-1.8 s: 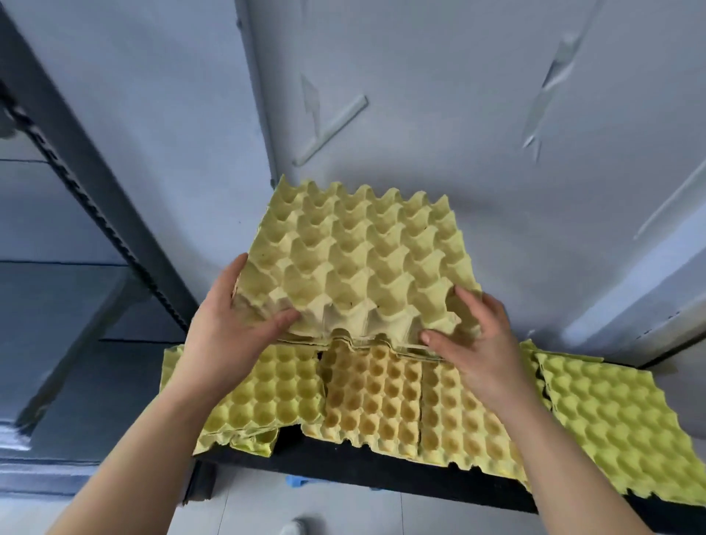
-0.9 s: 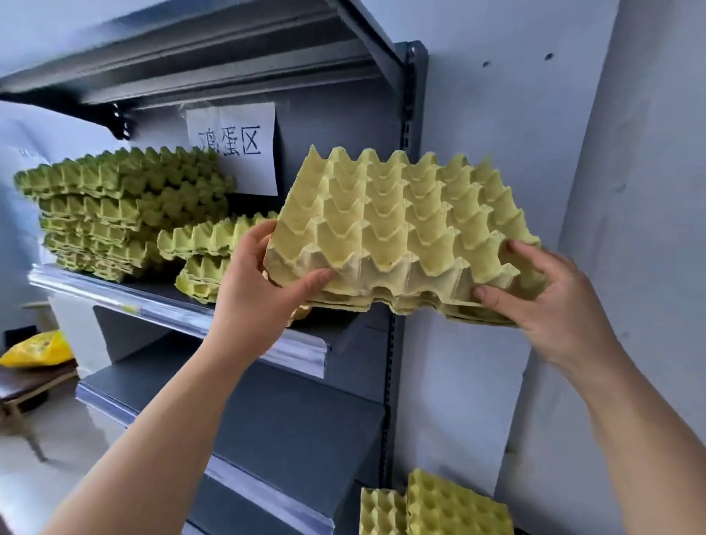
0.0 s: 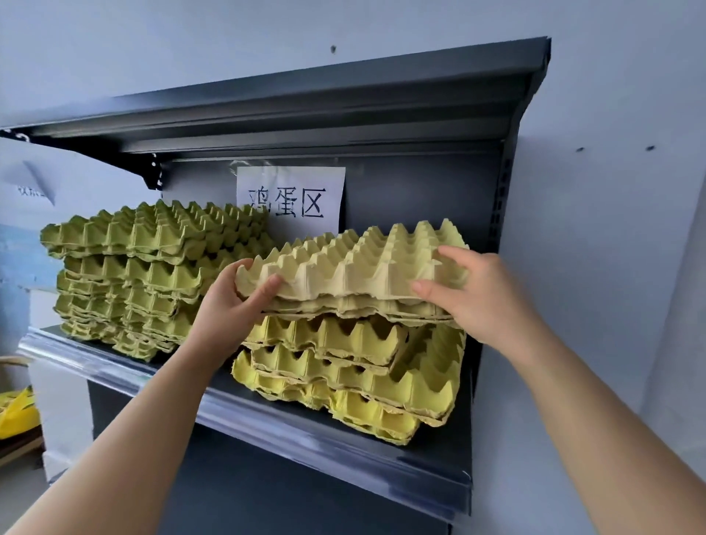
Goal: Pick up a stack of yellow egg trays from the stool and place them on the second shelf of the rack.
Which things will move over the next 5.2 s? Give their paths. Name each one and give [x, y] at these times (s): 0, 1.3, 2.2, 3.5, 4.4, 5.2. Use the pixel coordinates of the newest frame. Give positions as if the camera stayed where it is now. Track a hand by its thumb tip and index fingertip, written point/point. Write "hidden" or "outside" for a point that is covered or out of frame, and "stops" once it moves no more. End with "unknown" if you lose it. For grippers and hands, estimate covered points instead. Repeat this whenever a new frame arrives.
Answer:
pale yellow egg tray stack: [355, 270] [356, 286] stops
left hand: [281, 279]/[256, 258] [469, 467]/[470, 432] outside outside outside outside/[614, 515]
right hand: [412, 280]/[437, 237] [597, 516]/[626, 474] outside outside outside outside

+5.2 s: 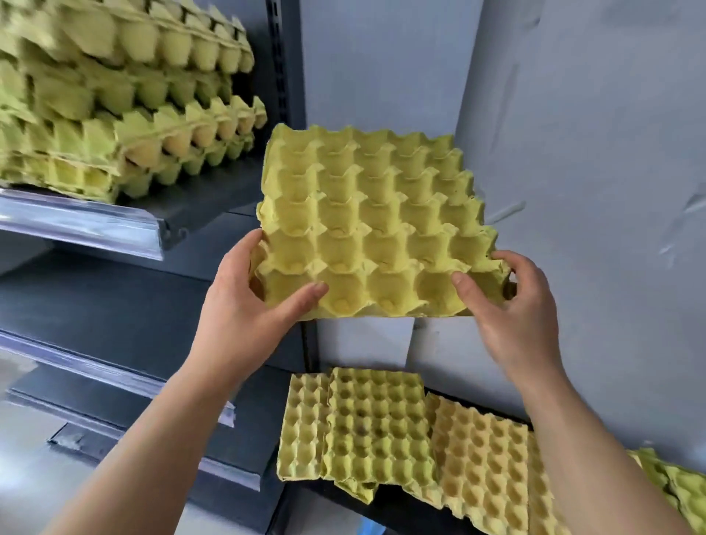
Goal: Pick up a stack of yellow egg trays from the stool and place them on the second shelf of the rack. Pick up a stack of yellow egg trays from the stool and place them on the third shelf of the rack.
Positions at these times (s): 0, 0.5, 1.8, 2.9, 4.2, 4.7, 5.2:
bright yellow egg tray stack: [375, 226] outside outside outside stops
stained yellow-green egg tray stack: [377, 425] [377, 425] [377, 425] [377, 425] [372, 414] [374, 420] [388, 390]
left hand: [328, 288]/[267, 226] outside outside outside [336, 466]/[329, 427] [349, 484]/[325, 433] [364, 437]/[336, 403]
right hand: [460, 272]/[490, 248] [292, 11]/[388, 13] outside outside [410, 457]/[425, 444] [409, 470]/[428, 447] [428, 427]/[445, 414]

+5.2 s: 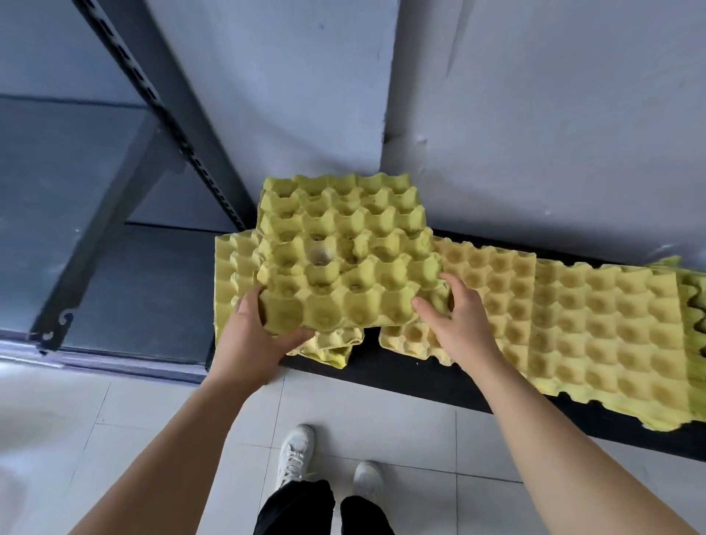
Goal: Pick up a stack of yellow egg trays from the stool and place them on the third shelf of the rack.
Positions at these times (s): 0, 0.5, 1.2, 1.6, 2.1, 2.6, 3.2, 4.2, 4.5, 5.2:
stained yellow-green egg tray stack: [347, 252] hidden hidden hidden outside outside outside hidden hidden hidden
light yellow egg tray stack: [235, 270] [235, 270] [235, 270] [235, 270] [235, 270] [235, 270] [235, 270] [235, 270] [235, 270] [281, 282]
left hand: [315, 330]/[266, 283] [68, 321]/outside unknown
right hand: [415, 297]/[438, 271] [553, 206]/[572, 157] unknown

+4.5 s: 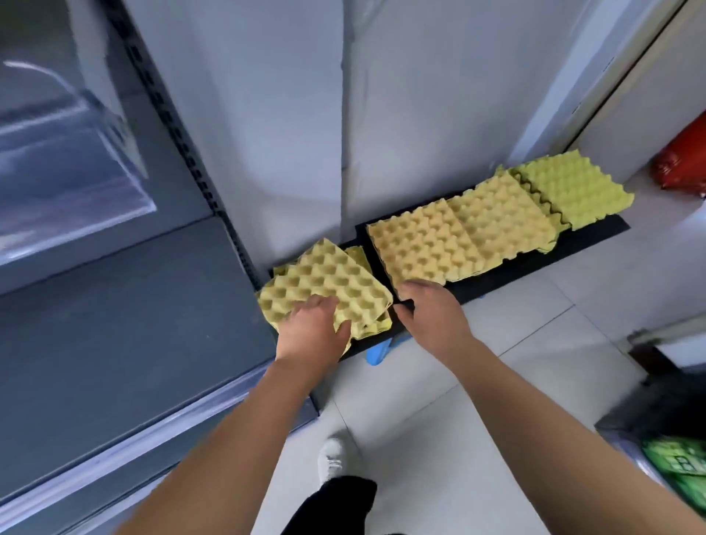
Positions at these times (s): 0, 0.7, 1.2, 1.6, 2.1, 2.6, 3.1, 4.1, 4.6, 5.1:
light yellow egg tray stack: [325, 289] [328, 293] [320, 302] [335, 288] [359, 240] [251, 266] outside outside outside outside
left hand: [348, 317]/[335, 300] [349, 336]/[318, 329] [342, 348]/[295, 339] [340, 325]/[308, 321] [386, 300]/[343, 292] [301, 382]/[234, 394] outside outside outside outside
right hand: [396, 306]/[398, 295] [385, 287]/[381, 267] [372, 306]/[368, 279] [389, 286]/[386, 262] [453, 244]/[446, 213] [390, 264]/[372, 215] outside outside outside outside

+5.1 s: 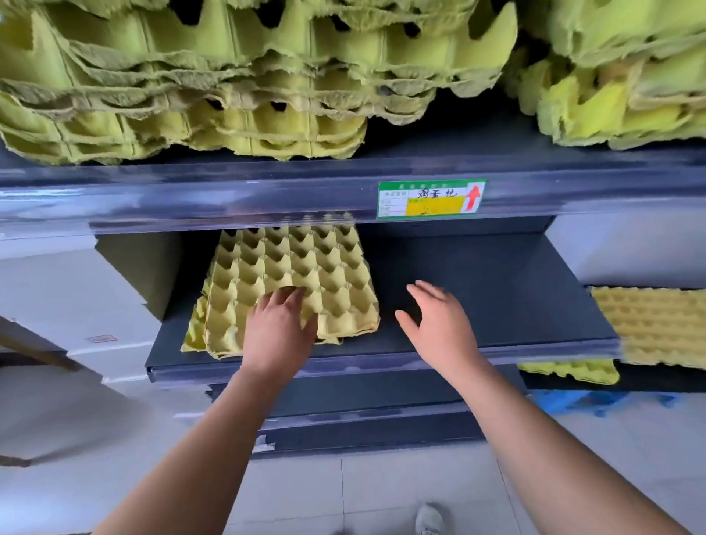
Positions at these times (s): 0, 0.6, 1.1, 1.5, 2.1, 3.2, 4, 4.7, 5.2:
left hand: [314, 312]/[300, 285] [623, 356]/[616, 338] outside outside outside outside outside outside outside
right hand: [400, 308]/[409, 282] outside outside outside outside outside outside outside outside

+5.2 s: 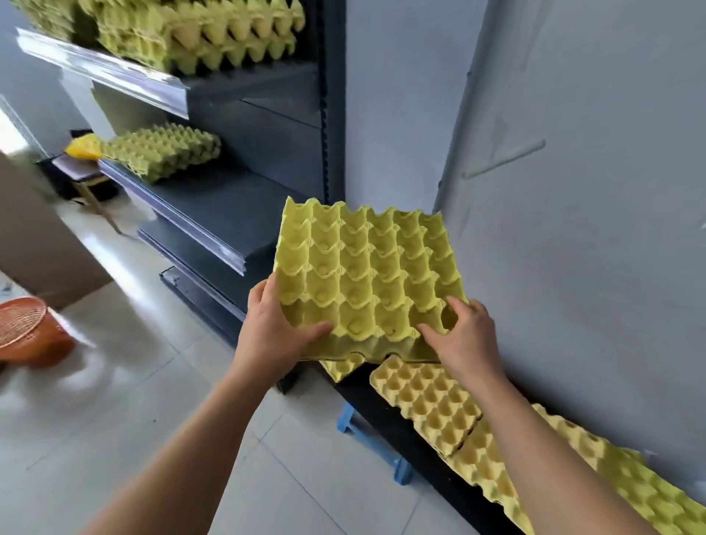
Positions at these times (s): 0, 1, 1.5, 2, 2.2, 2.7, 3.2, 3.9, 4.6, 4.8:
yellow-green egg tray stack: [367, 278] [196, 196] [171, 174] [182, 163] [191, 167] [205, 178] [218, 175] [218, 175] hidden hidden
left hand: [333, 322]/[287, 264] [124, 196]/[101, 169] [71, 162]/[65, 147] [88, 132]/[89, 123] [98, 132]/[101, 122] [111, 138]/[120, 129] [113, 138]/[118, 128] [162, 220]/[174, 217] [318, 312]/[332, 308] [357, 326]/[371, 320]
right hand: [417, 324]/[448, 297] [193, 193]/[216, 180] [135, 161]/[159, 153] [142, 143]/[165, 140] [144, 143]/[168, 139] [145, 147]/[168, 145] [135, 149]/[149, 146] [168, 242]/[179, 240] [330, 355]/[355, 356] [378, 370]/[402, 373]

